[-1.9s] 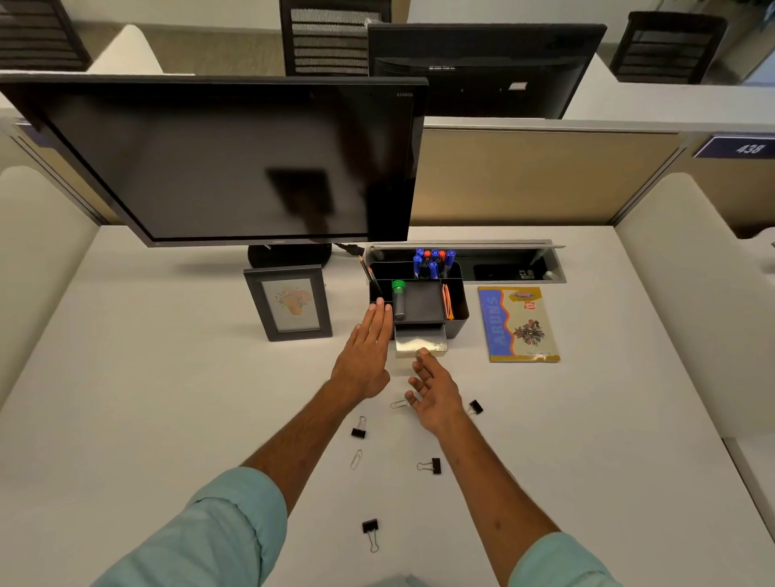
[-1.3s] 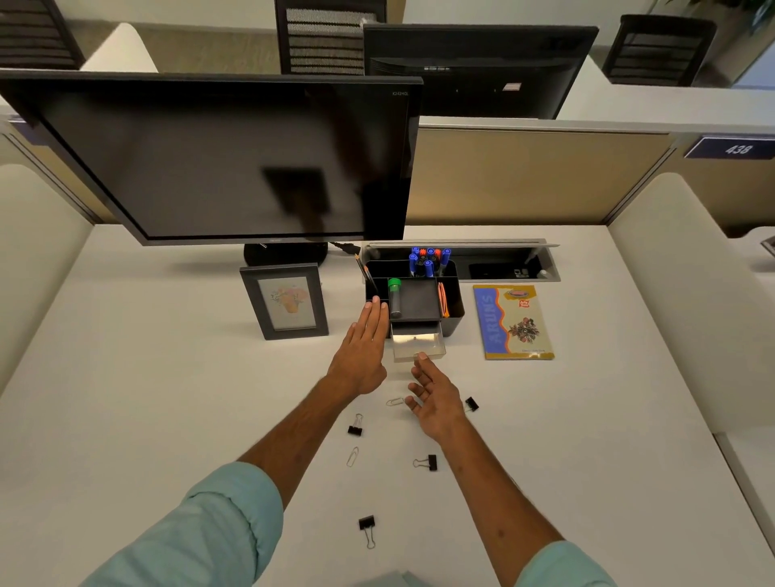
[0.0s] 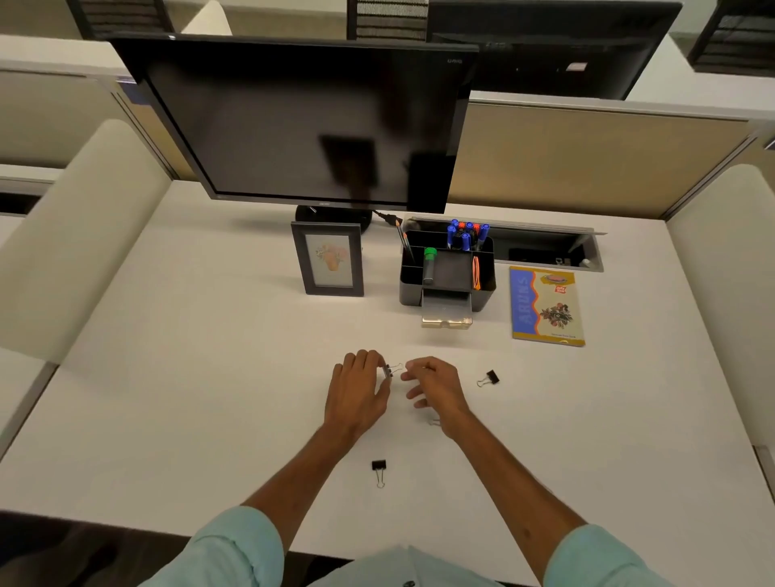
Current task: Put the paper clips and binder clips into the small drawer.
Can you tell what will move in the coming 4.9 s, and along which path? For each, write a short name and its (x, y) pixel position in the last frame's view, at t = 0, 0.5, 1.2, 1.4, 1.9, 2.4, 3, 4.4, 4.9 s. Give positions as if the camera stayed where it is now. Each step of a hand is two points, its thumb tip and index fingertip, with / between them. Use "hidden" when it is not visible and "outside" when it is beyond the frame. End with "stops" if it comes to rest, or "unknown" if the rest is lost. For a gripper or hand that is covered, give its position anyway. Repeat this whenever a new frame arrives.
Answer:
black binder clip: (389, 370) (442, 308) (429, 313) stops
black binder clip: (435, 421) (435, 421) (435, 421) (435, 421) (445, 402) (444, 379) (450, 321) (438, 305) (438, 305)
left hand: (387, 375)/(382, 364) (409, 344)/(407, 323) (426, 384)/(433, 364) (448, 421)/(451, 392) (450, 409)/(450, 397) (445, 364)/(442, 385) (428, 334)/(436, 353) (491, 374)/(507, 364) (484, 367)/(490, 360)
right hand: (411, 364)/(409, 368) (458, 305)/(457, 307) (452, 301)/(455, 301) (472, 311)/(470, 312) (485, 367)/(479, 371) (468, 374)/(457, 386) (470, 320)/(468, 324) (541, 384)/(534, 387) (518, 385)/(513, 389)

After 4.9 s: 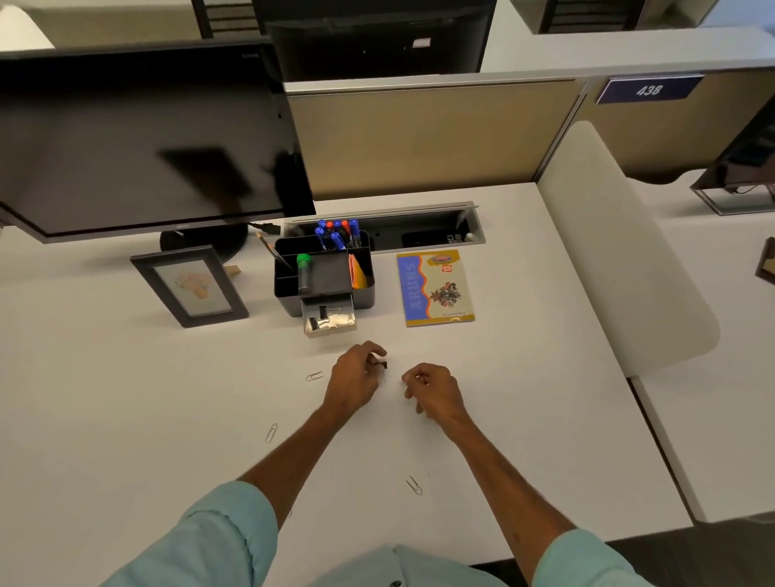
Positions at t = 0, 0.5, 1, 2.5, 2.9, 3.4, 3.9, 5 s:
black binder clip: (381, 363) (347, 366) (328, 314) (332, 320) stops
black binder clip: (290, 497) (290, 497) (290, 497) (290, 497) (288, 478) (280, 471) (299, 424) (332, 308)
left hand: (375, 365)/(380, 357) (348, 366)/(349, 364) (300, 369)/(305, 359) (282, 490)/(283, 474) (279, 489)/(280, 482) (264, 476)/(272, 464) (296, 423)/(298, 419) (289, 335)/(294, 316)
right hand: (409, 376)/(406, 381) (369, 366)/(369, 373) (350, 301)/(349, 306) (343, 415)/(339, 421) (354, 432)/(353, 440) (340, 445)/(339, 455) (316, 425)/(317, 431) (344, 298)/(349, 301)

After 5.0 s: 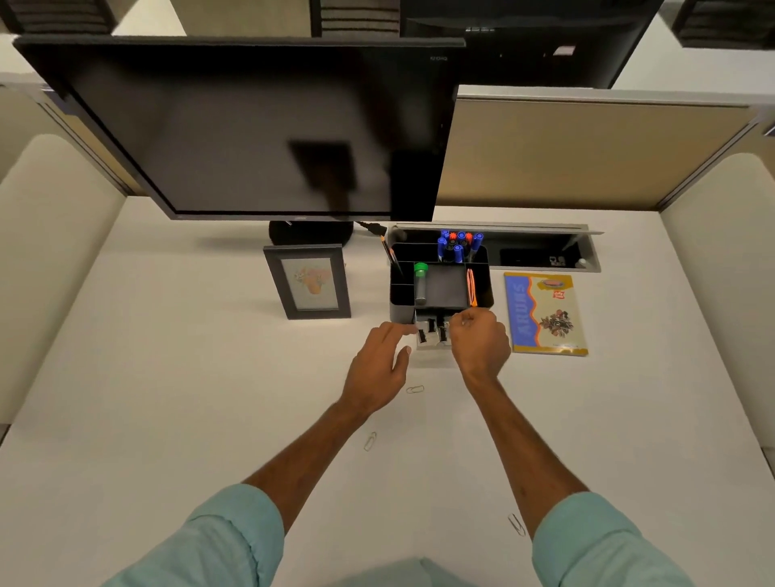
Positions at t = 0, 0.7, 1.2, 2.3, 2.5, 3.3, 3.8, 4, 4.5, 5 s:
clear small drawer: (432, 333) (432, 333) (440, 329) (439, 312) stops
clear small drawer: hidden hidden hidden (438, 320) (439, 319) (435, 331) (436, 339) stops
left hand: (407, 347)/(413, 328) (408, 339)/(408, 305) (402, 339)/(405, 304) (412, 346)/(407, 306) (411, 347)/(407, 306) (412, 348)/(407, 306) (412, 350)/(406, 306) (412, 350)/(407, 307) (410, 388)/(407, 379) (413, 383)/(411, 378)
right hand: (461, 315)/(463, 319) (474, 357)/(467, 354) (452, 359)/(443, 351) (442, 355)/(443, 327) (444, 357)/(440, 316) (445, 361)/(444, 326) (441, 369)/(444, 346) (440, 369)/(444, 344) (460, 380)/(461, 360) (462, 401)/(461, 380)

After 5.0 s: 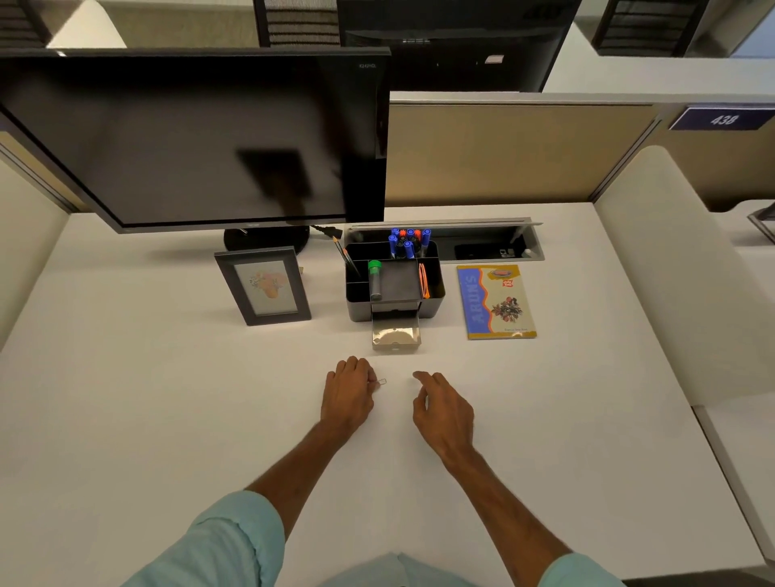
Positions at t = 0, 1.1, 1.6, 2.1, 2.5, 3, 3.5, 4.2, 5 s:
silver paper clip: (380, 381) (389, 328) hidden hidden hidden hidden hidden hidden hidden
silver paper clip: (334, 436) (334, 436) (334, 436) (335, 438) (344, 438) (379, 389) (401, 327) hidden hidden
left hand: (374, 377)/(372, 372) (351, 368)/(353, 355) (332, 390)/(337, 377) (337, 438)/(329, 433) (332, 435)/(333, 436) (370, 386)/(373, 383) (373, 372)/(381, 355) (381, 381)/(391, 364) (487, 490)/(491, 468)
right hand: (421, 389)/(420, 369) (396, 326)/(394, 326) (404, 337)/(400, 338) (385, 416)/(376, 417) (389, 426)/(380, 423) (389, 386)/(388, 390) (409, 326)/(412, 321) (410, 329)/(416, 324) (519, 422)/(508, 418)

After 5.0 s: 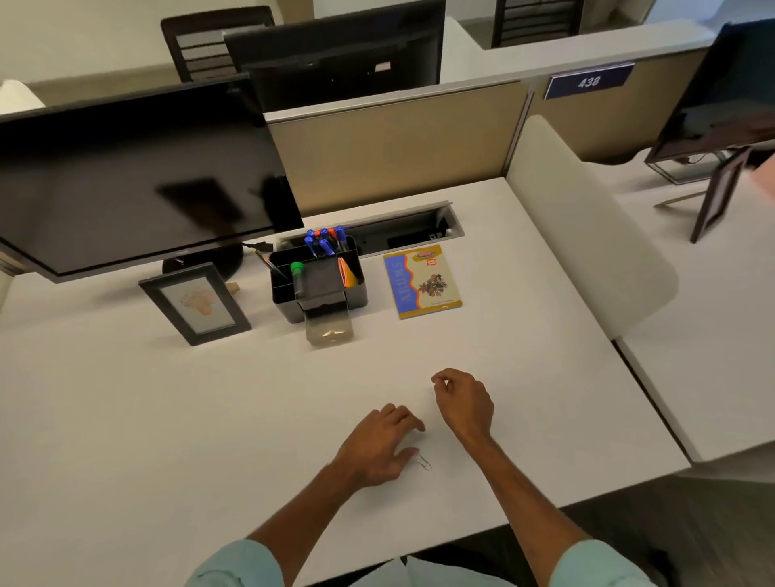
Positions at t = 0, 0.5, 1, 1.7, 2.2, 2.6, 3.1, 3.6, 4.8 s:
clear small drawer: (328, 327) (328, 327) (328, 327) (328, 327) (328, 327) (328, 327) (328, 327) (331, 324) (326, 308)
silver paper clip: (423, 461) (423, 461) (428, 459) (369, 405) (345, 326) (335, 319) hidden hidden hidden
left hand: (419, 447)/(424, 427) (426, 457)/(429, 445) (424, 452)/(424, 448) (362, 405)/(365, 404) (313, 363)/(319, 343) (303, 357)/(306, 335) (298, 352)/(298, 329) (294, 331)/(283, 294) (293, 338)/(285, 295)
right hand: (443, 381)/(435, 380) (462, 408)/(454, 407) (455, 417)/(447, 419) (376, 404)/(378, 408) (345, 323)/(346, 325) (335, 308)/(341, 307) (348, 324)/(349, 320) (332, 339)/(332, 339) (337, 296)/(328, 307)

